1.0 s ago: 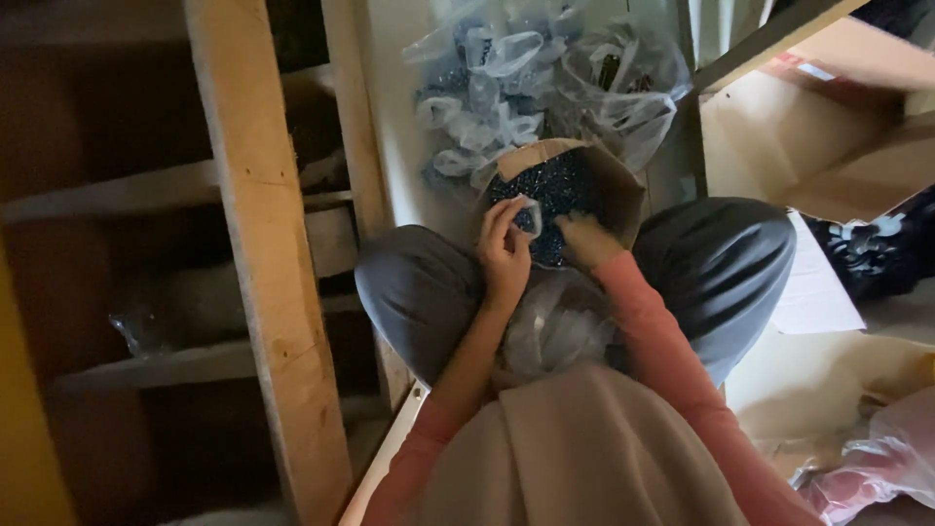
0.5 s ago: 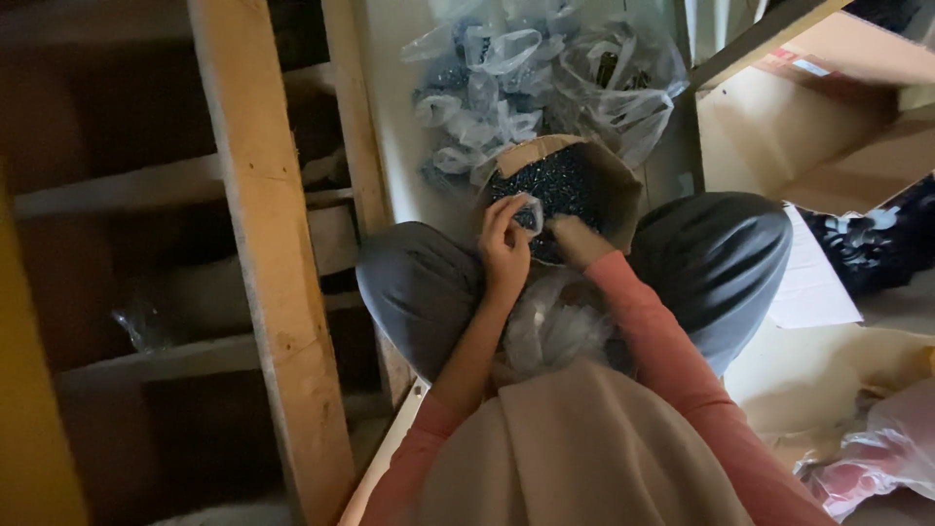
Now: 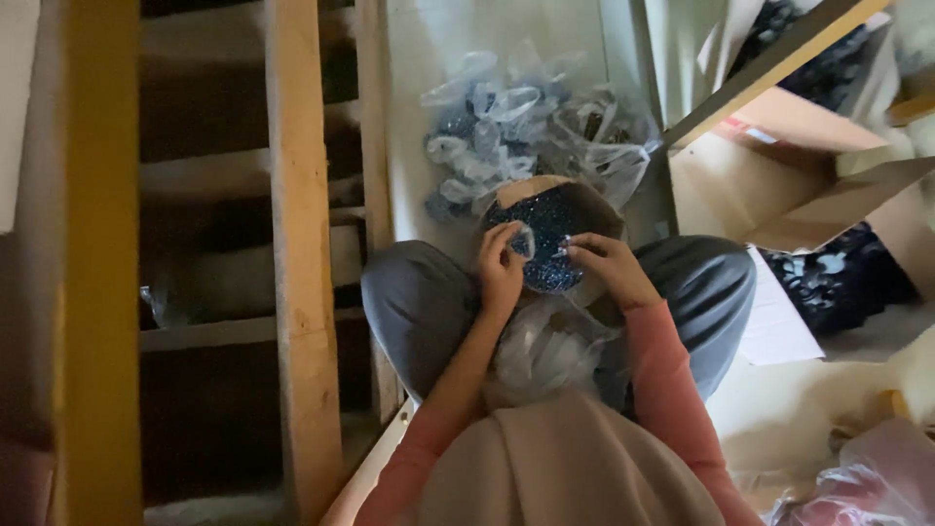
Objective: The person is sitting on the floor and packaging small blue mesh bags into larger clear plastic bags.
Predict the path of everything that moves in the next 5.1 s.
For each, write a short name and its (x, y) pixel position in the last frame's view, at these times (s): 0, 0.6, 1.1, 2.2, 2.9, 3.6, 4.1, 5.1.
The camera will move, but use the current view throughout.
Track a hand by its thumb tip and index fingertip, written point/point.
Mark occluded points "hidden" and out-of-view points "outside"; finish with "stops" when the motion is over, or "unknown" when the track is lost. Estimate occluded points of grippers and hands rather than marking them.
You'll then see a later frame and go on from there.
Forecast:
small clear plastic bag of blue pieces: (520, 241) (534, 254) (534, 252) (517, 229) (516, 236) (532, 249) stops
left hand: (509, 247)/(519, 222) (524, 252)/(534, 235) (522, 254)/(533, 234) (502, 236)/(514, 210) (505, 247)/(513, 218) (517, 251)/(532, 226) stops
right hand: (563, 249)/(562, 242) (545, 250)/(547, 238) (553, 248)/(549, 240) (530, 288)/(525, 259) (546, 258)/(539, 253) (560, 240)/(552, 234) (573, 242)/(557, 233) (535, 247)/(528, 234)

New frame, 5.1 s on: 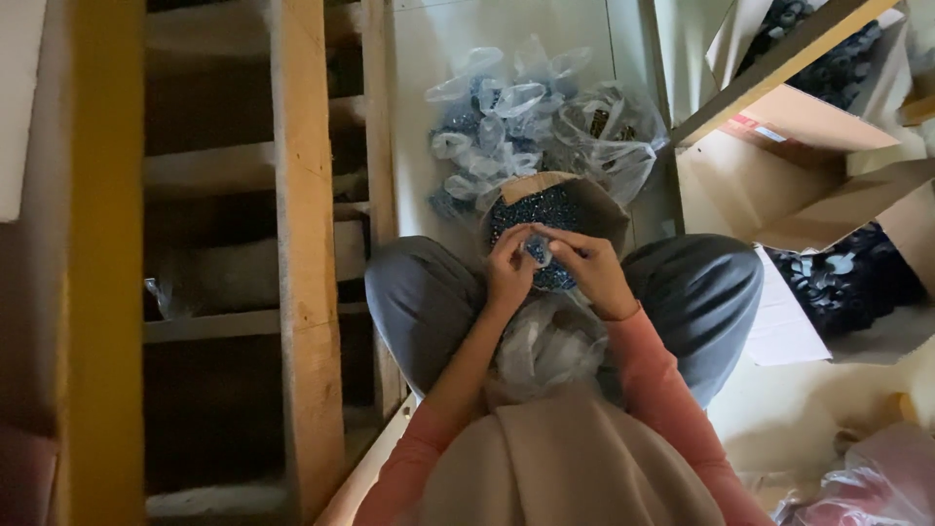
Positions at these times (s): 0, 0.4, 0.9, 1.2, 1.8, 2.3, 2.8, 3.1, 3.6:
right hand: (544, 242)/(536, 229) (586, 224)/(583, 233) (581, 236)/(573, 218) (579, 234)/(562, 236) (585, 234)/(580, 237) (560, 238)/(557, 224) (569, 234)/(569, 212) (548, 247)/(538, 221) (543, 246)/(534, 206)

